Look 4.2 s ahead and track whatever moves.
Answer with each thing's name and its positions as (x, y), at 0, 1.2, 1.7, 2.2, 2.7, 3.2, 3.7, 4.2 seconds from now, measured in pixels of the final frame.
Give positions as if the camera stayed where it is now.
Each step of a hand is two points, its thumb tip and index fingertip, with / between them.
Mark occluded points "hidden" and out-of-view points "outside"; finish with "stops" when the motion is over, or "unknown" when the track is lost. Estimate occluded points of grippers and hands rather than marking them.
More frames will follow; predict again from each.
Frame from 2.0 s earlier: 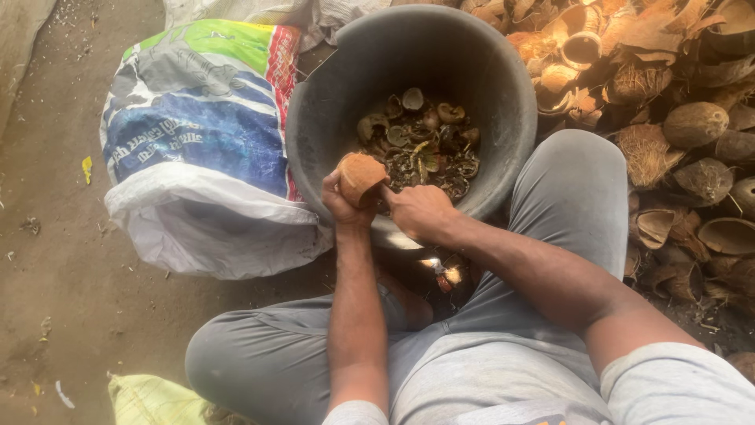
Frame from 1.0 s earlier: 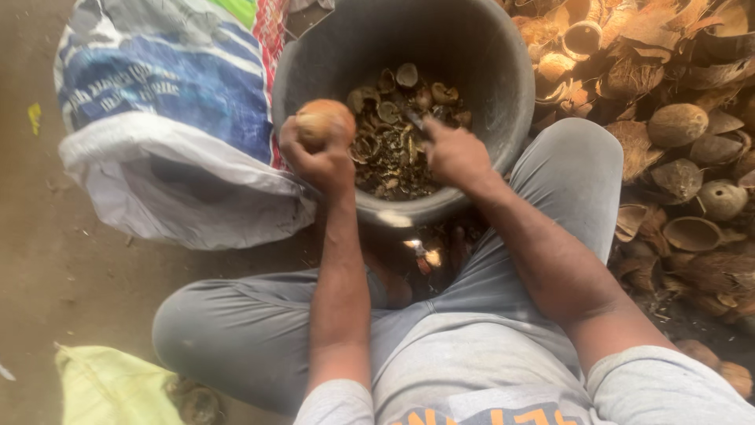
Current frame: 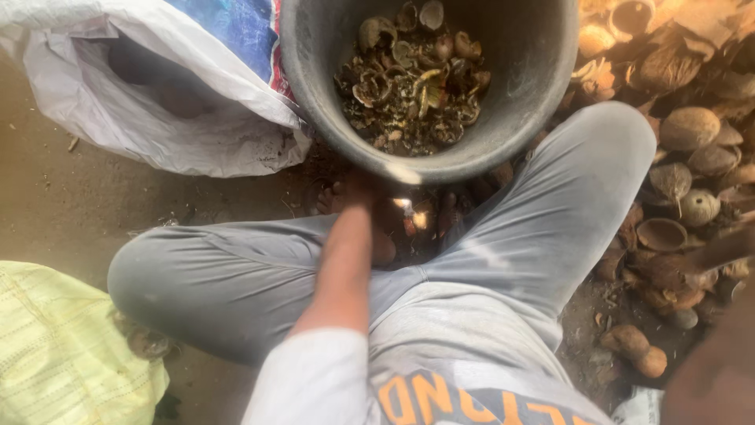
knife with wooden handle: hidden (449, 99) (448, 133) (440, 125) (446, 114) (455, 93) (435, 146) (443, 135)
coconut shell with ragged fibers: hidden hidden hidden (190, 132) (254, 100) (419, 146) (377, 77) (359, 91)
left hand: (379, 202)/(371, 198) (26, 162)/(33, 155) (194, 82)/(185, 85) (211, 130)/(197, 127) (265, 152)/(252, 136) (373, 97)/(412, 81) (339, 65)/(356, 47) (322, 64)/(349, 48)
right hand: (688, 192)/(744, 176) (450, 121)/(447, 102) (439, 133)/(445, 121) (429, 122)/(436, 112) (378, 90)/(348, 91) (445, 117)/(456, 72) (448, 170)/(440, 137) (457, 168)/(450, 132)

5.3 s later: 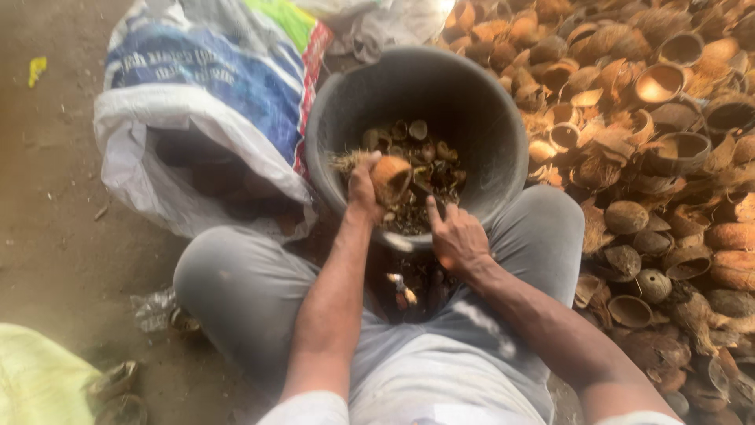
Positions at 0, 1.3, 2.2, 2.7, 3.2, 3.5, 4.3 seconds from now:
knife with wooden handle: (429, 201) (426, 198) (409, 206) (410, 210) (402, 214) (399, 215) (394, 208)
coconut shell with ragged fibers: (388, 178) (375, 174) (372, 172) (356, 170) (364, 173) (385, 179) (377, 176)
left hand: (375, 152)/(387, 157) (362, 150)/(373, 151) (348, 161)/(373, 155) (329, 153)/(347, 145) (342, 152)/(362, 148) (362, 154)/(380, 152) (352, 150)/(366, 147)
right hand: (443, 221)/(432, 196) (446, 219)/(429, 198) (416, 218)/(405, 203) (424, 228)/(417, 208) (416, 231)/(405, 213) (408, 232)/(400, 212) (404, 221)/(397, 200)

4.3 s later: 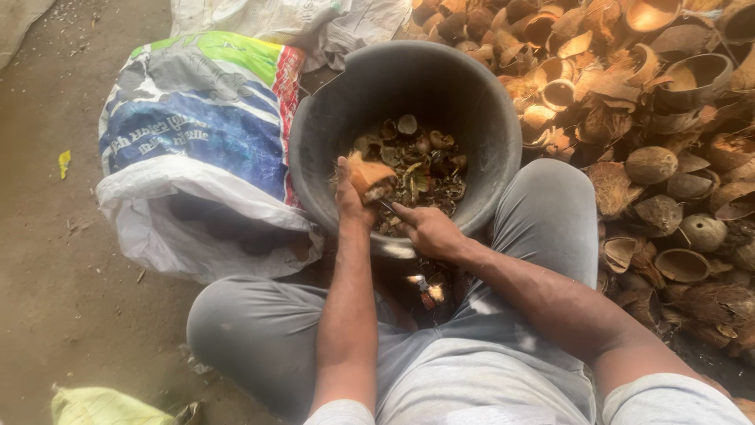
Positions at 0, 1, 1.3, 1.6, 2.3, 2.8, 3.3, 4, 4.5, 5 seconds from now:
knife with wooden handle: (393, 209) (412, 192) (412, 193) (416, 195) (420, 187) (388, 216) (399, 210) (385, 212) (384, 221) (389, 221)
coconut shell with ragged fibers: (372, 179) (365, 179) (375, 185) (386, 190) (354, 173) (372, 179) (346, 172) (356, 180) (350, 181) (349, 181)
left hand: (339, 162)/(355, 153) (341, 168)/(358, 156) (357, 168)/(376, 160) (370, 169)/(388, 171) (341, 164)/(342, 158) (354, 167)/(357, 157) (319, 166)/(330, 157) (326, 165)/(350, 156) (328, 168)/(342, 158) (328, 165)/(342, 159)
right hand: (405, 219)/(394, 200) (418, 207)/(413, 186) (424, 211)/(416, 192) (431, 212)/(419, 194) (433, 205)/(427, 185) (393, 224)/(393, 210) (406, 224)/(398, 206) (407, 227)/(390, 202) (402, 235)/(389, 215) (402, 236)/(392, 216)

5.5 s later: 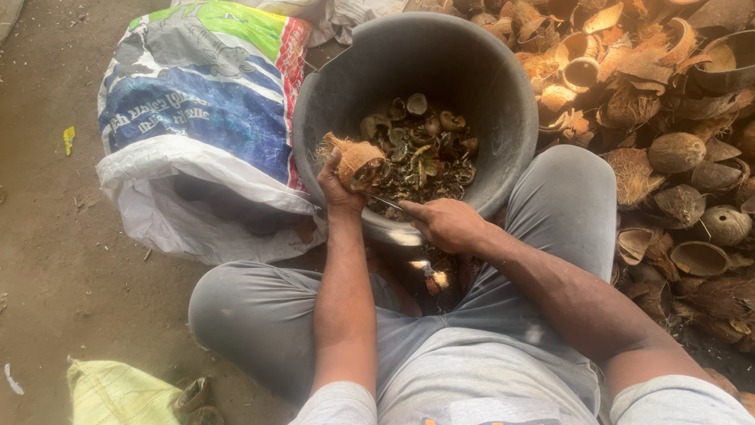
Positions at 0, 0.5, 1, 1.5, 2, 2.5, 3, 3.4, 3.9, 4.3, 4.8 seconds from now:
knife with wooden handle: (398, 207) (396, 209) (386, 199) (395, 202) (394, 192) (404, 181) (424, 173) (438, 177) (418, 183) (414, 178) (412, 172)
coconut shell with ragged fibers: (359, 165) (371, 168) (363, 161) (363, 159) (360, 166) (347, 161) (351, 133) hidden hidden hidden hidden
tan coconut shell with pointed tuft: hidden hidden hidden hidden hidden hidden hidden hidden hidden (226, 215) (381, 187)
left hand: (337, 150)/(350, 143) (353, 151)/(363, 145) (344, 153)/(348, 148) (339, 150)/(347, 135) (338, 159)/(343, 157) (317, 156)/(331, 142) (341, 120)/(331, 112) (306, 146)/(295, 138) (273, 210)/(274, 212) (226, 220)/(219, 227) (370, 197)/(352, 174)
right hand: (410, 220)/(403, 201) (412, 224)/(404, 203) (389, 211)/(383, 198) (406, 219)/(399, 194) (412, 212)/(400, 189) (411, 202)/(405, 175) (425, 188)/(428, 174) (433, 191)/(437, 162) (422, 203)/(424, 173) (419, 197)/(419, 171) (404, 192)/(406, 164)

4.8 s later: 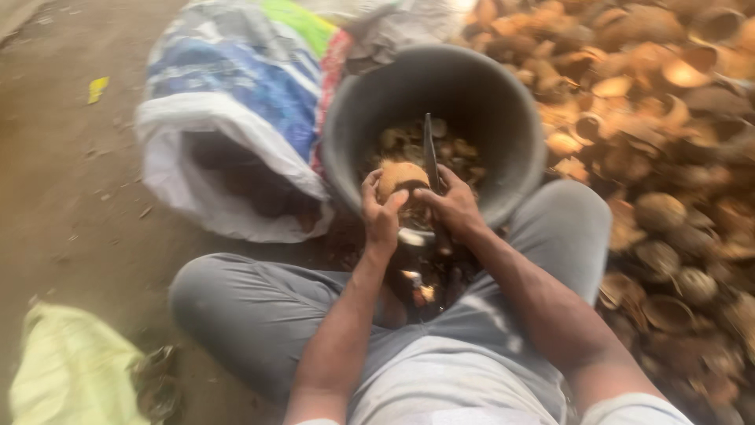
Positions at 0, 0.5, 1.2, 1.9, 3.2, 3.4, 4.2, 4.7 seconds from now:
knife with wooden handle: (433, 175) (439, 225) (422, 213) (408, 204) (434, 203) (431, 202) (418, 209) (409, 208)
tan coconut shell with pointed tuft: (402, 182) (416, 180) (386, 178) (382, 170) (393, 173) (401, 175) (387, 169) (392, 177)
left hand: (392, 187)/(379, 165) (390, 163)/(411, 162) (374, 163)/(381, 158) (356, 156)/(371, 149) (378, 155)/(383, 153) (382, 155)/(393, 155) (370, 153)/(379, 148) (383, 162)/(382, 163)
right hand: (423, 190)/(428, 168) (429, 198)/(427, 191) (450, 227)/(428, 206) (411, 220)/(406, 201) (448, 221)/(438, 199) (442, 220)/(434, 197) (429, 223)/(420, 203) (421, 227)/(420, 210)

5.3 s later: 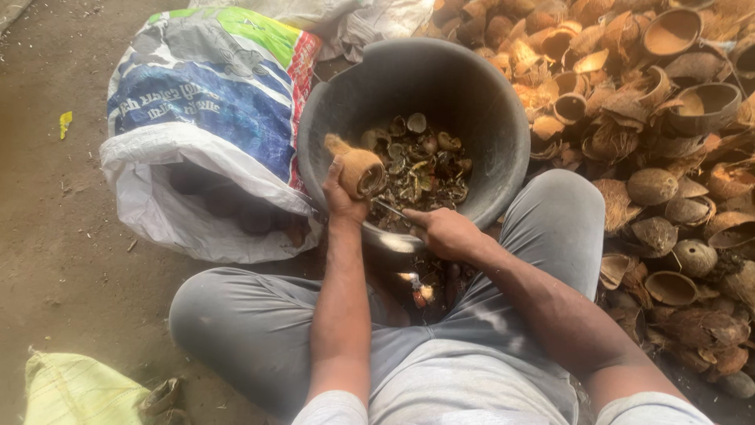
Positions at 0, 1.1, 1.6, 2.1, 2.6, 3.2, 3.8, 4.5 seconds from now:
tan coconut shell with pointed tuft: (361, 174) (365, 178) (366, 171) (382, 176) (368, 174) (366, 178) (377, 180) (353, 168)
left hand: (343, 157)/(350, 148) (338, 160)/(351, 158) (348, 155)/(358, 150) (367, 161)/(366, 160) (341, 157)/(355, 155) (340, 161)/(360, 155) (348, 163)/(371, 158) (334, 159)/(342, 147)
right hand: (412, 227)/(404, 205) (407, 221)/(403, 198) (430, 220)/(414, 198) (419, 228)/(415, 201) (411, 221)/(403, 195) (410, 231)/(401, 213) (400, 231)/(399, 217) (400, 226)/(394, 208)

